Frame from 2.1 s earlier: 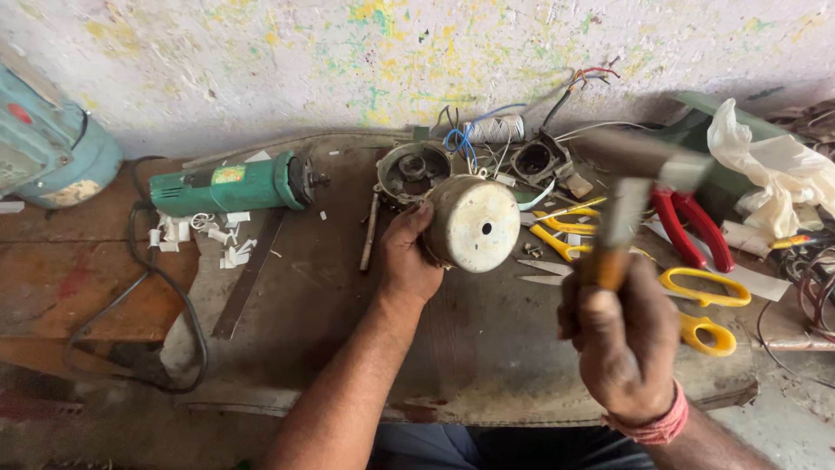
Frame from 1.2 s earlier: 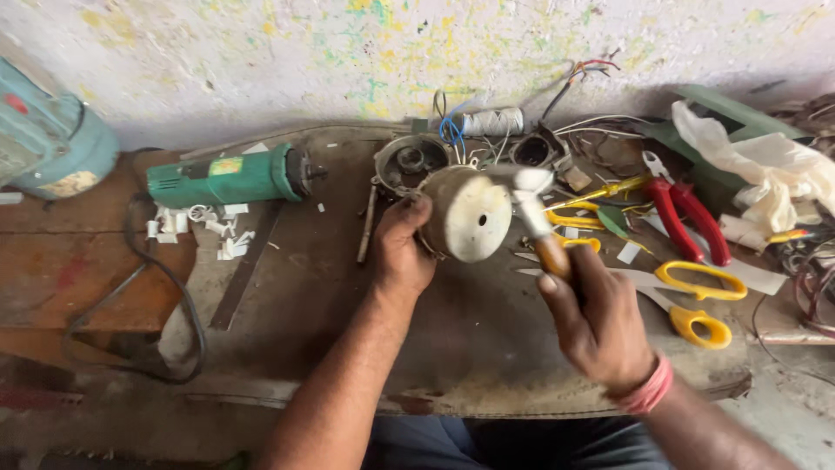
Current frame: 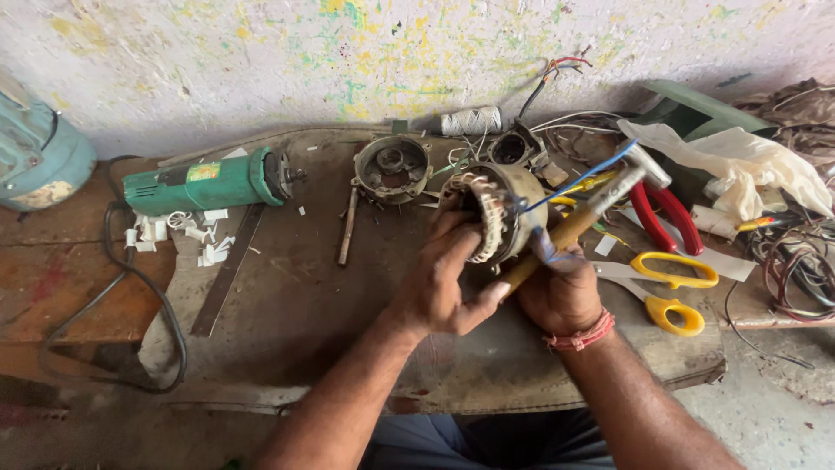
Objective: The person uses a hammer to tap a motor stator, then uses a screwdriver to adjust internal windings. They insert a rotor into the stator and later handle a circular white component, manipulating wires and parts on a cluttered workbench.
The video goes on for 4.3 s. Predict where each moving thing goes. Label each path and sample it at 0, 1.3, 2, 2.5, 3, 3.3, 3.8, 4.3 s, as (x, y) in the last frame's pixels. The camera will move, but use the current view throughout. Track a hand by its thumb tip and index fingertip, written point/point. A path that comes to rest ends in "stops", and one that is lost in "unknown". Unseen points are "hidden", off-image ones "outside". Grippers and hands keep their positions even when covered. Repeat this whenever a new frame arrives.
wooden-handled hammer: (574, 225) (513, 263) (683, 269) (677, 289) (492, 259) (507, 251) (546, 234) (574, 232)
wired motor stator in metal housing: (496, 211) (449, 225) (448, 227) (444, 224) (439, 225) (445, 227) (476, 229) (511, 226)
left hand: (504, 289)/(495, 239) (408, 217)/(431, 191) (403, 215)/(426, 195) (400, 216)/(426, 191) (395, 221)/(427, 190) (402, 220)/(421, 191) (493, 277)/(476, 237) (507, 291)/(508, 249)
right hand: (540, 238)/(519, 208) (506, 288)/(506, 283) (673, 302)/(631, 301) (596, 296)/(579, 289) (501, 277)/(515, 286) (515, 273)/(523, 274) (544, 235)/(507, 226) (577, 237)/(525, 217)

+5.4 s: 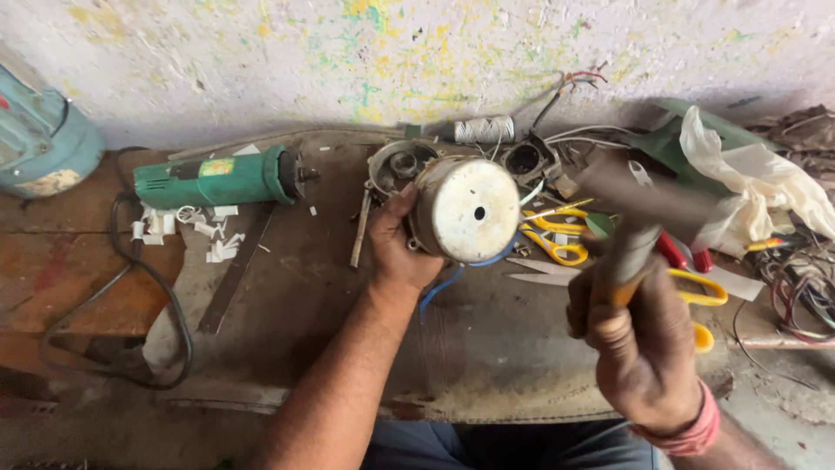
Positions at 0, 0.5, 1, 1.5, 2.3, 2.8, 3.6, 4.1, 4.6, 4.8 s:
wooden-handled hammer: (622, 272) (534, 253) (619, 238) (698, 243) (540, 247) (578, 235) (606, 242) (567, 260) (572, 257) (731, 293)
wired motor stator in metal housing: (466, 209) (476, 212) (473, 208) (466, 212) (461, 212) (524, 236) (515, 223) (471, 229) stops
left hand: (404, 192)/(439, 171) (424, 195)/(452, 177) (423, 185)/(446, 172) (416, 198)/(438, 176) (419, 198)/(441, 172) (541, 297)/(532, 248) (545, 253)/(526, 226) (430, 217)/(444, 204) stops
right hand: (602, 301)/(594, 257) (540, 287)/(552, 289) (599, 280)/(591, 274) (646, 272)/(631, 267) (530, 280)/(544, 286) (568, 242)/(537, 229) (576, 248)/(542, 211) (564, 288)/(553, 285) (571, 277)/(562, 278) (706, 288)/(648, 270)

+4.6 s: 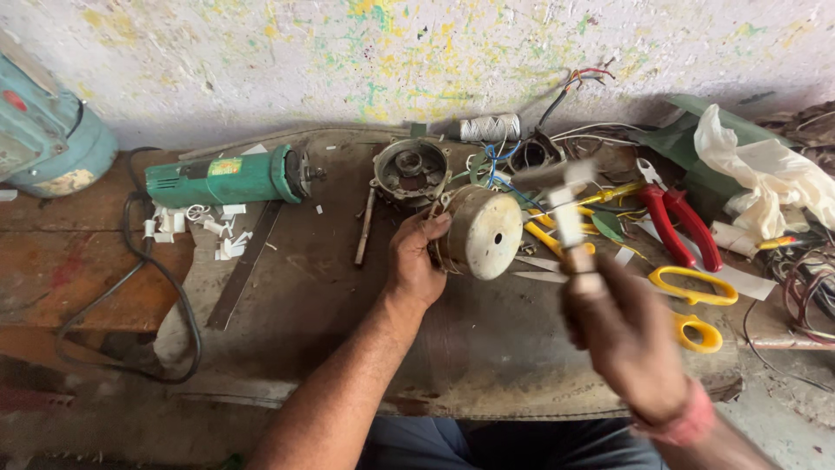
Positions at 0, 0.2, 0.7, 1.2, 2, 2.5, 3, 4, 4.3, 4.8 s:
wooden-handled hammer: (578, 257) (742, 294) (610, 258) (589, 247) (559, 247) (590, 241) (591, 258) (547, 268) (560, 271) (533, 273)
wired motor stator in metal housing: (479, 231) (478, 233) (472, 227) (469, 230) (482, 229) (534, 241) (505, 248) (477, 238) (479, 237) (470, 230)
left hand: (436, 220)/(451, 207) (435, 218)/(449, 204) (425, 217)/(437, 203) (425, 221)/(442, 198) (486, 257)/(483, 221) (540, 316)/(533, 248) (522, 241)/(518, 228) (432, 210)/(457, 196) (429, 208)/(453, 194) (424, 206)/(449, 191)
right hand: (578, 277)/(568, 278) (714, 288)/(655, 270) (554, 280)/(566, 274) (572, 262)/(563, 265) (551, 248)/(530, 241) (584, 256)/(547, 226) (559, 273)/(536, 210) (553, 293)/(548, 295) (533, 307)/(527, 295) (525, 291)/(540, 289)

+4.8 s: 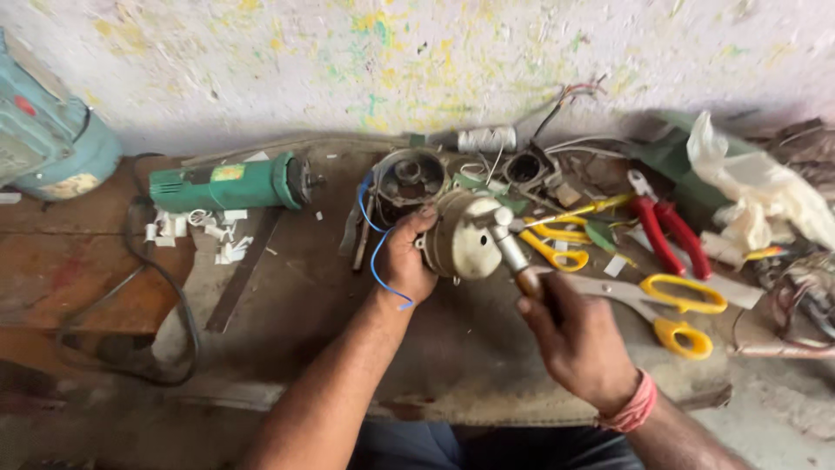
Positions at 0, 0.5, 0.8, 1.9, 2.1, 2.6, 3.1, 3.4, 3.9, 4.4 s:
wooden-handled hammer: (526, 277) (603, 285) (529, 266) (653, 245) stops
wired motor stator in metal housing: (465, 235) (474, 232) (467, 235) (466, 240) (468, 244) (488, 218) (492, 215) (488, 219) (487, 214) (471, 204)
left hand: (420, 211)/(444, 197) (447, 222)/(449, 208) (428, 213)/(444, 196) (419, 221)/(407, 206) (445, 223)/(427, 241) (470, 184)/(471, 169) (493, 156)/(483, 181) (494, 161)/(477, 187) (478, 153)/(478, 169) (431, 145)/(438, 158)
right hand: (518, 292)/(532, 291) (560, 296)/(558, 289) (534, 290)/(538, 294) (606, 221)/(613, 215) (517, 219)/(519, 246) (516, 224)/(507, 204) (508, 225)/(503, 221) (509, 229)/(507, 202) (498, 227)/(513, 205) (492, 235)/(497, 173)

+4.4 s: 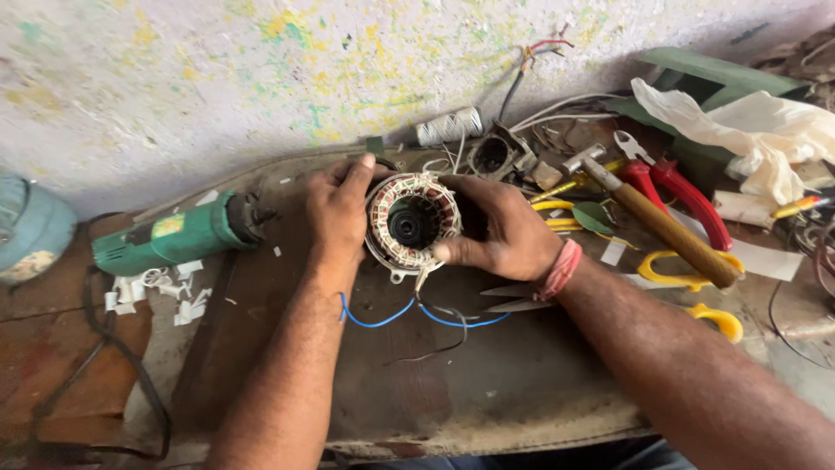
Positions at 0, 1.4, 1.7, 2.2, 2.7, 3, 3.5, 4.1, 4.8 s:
wired motor stator in metal housing: (414, 223) (434, 238) (437, 241) (431, 239) (430, 243) (438, 241) (430, 250) (421, 256) (427, 251)
left hand: (369, 159)/(382, 171) (412, 225)/(409, 190) (414, 224)/(417, 198) (414, 221)/(402, 191) (442, 233)/(411, 189) (430, 201)/(415, 196) (422, 218)/(412, 208) (419, 217)/(435, 200) (418, 215)/(437, 198)
right hand: (442, 257)/(442, 180) (465, 289)/(433, 190) (477, 284)/(435, 193) (472, 283)/(434, 187) (467, 253)/(438, 197) (473, 240)/(454, 195) (463, 243)/(450, 194) (443, 319)/(425, 289) (454, 333)/(428, 294)

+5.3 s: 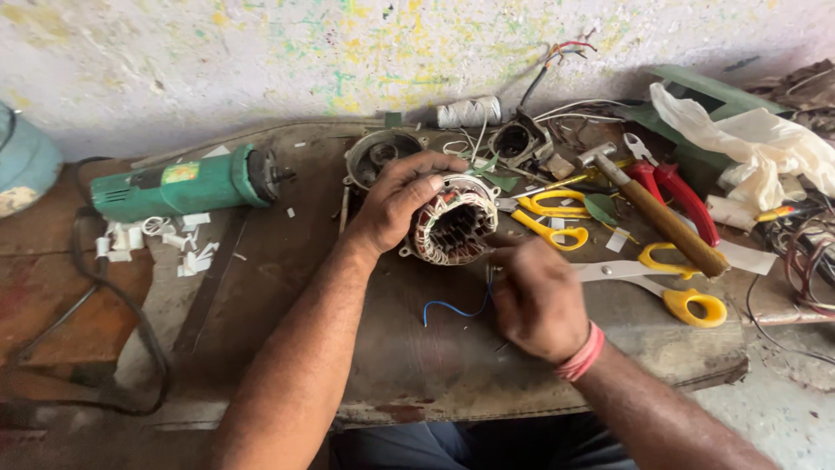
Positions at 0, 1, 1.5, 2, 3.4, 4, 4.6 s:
wooden-handled hammer: (656, 211) (656, 211) (656, 211) (656, 211) (656, 211) (656, 211) (628, 200)
wired motor stator in metal housing: (453, 221) (451, 219) (453, 220) (439, 239) (436, 237) (445, 235) (441, 209)
left hand: (437, 183)/(462, 170) (436, 186)/(457, 172) (438, 188)/(462, 169) (433, 200)/(437, 193) (433, 193)/(438, 192) (468, 202)/(435, 183) (411, 181)/(400, 165)
right hand: (502, 274)/(494, 254) (475, 294)/(455, 245) (472, 293)/(451, 248) (469, 320)/(441, 277) (451, 293)/(423, 241) (473, 372)/(455, 297) (599, 192)/(596, 170)

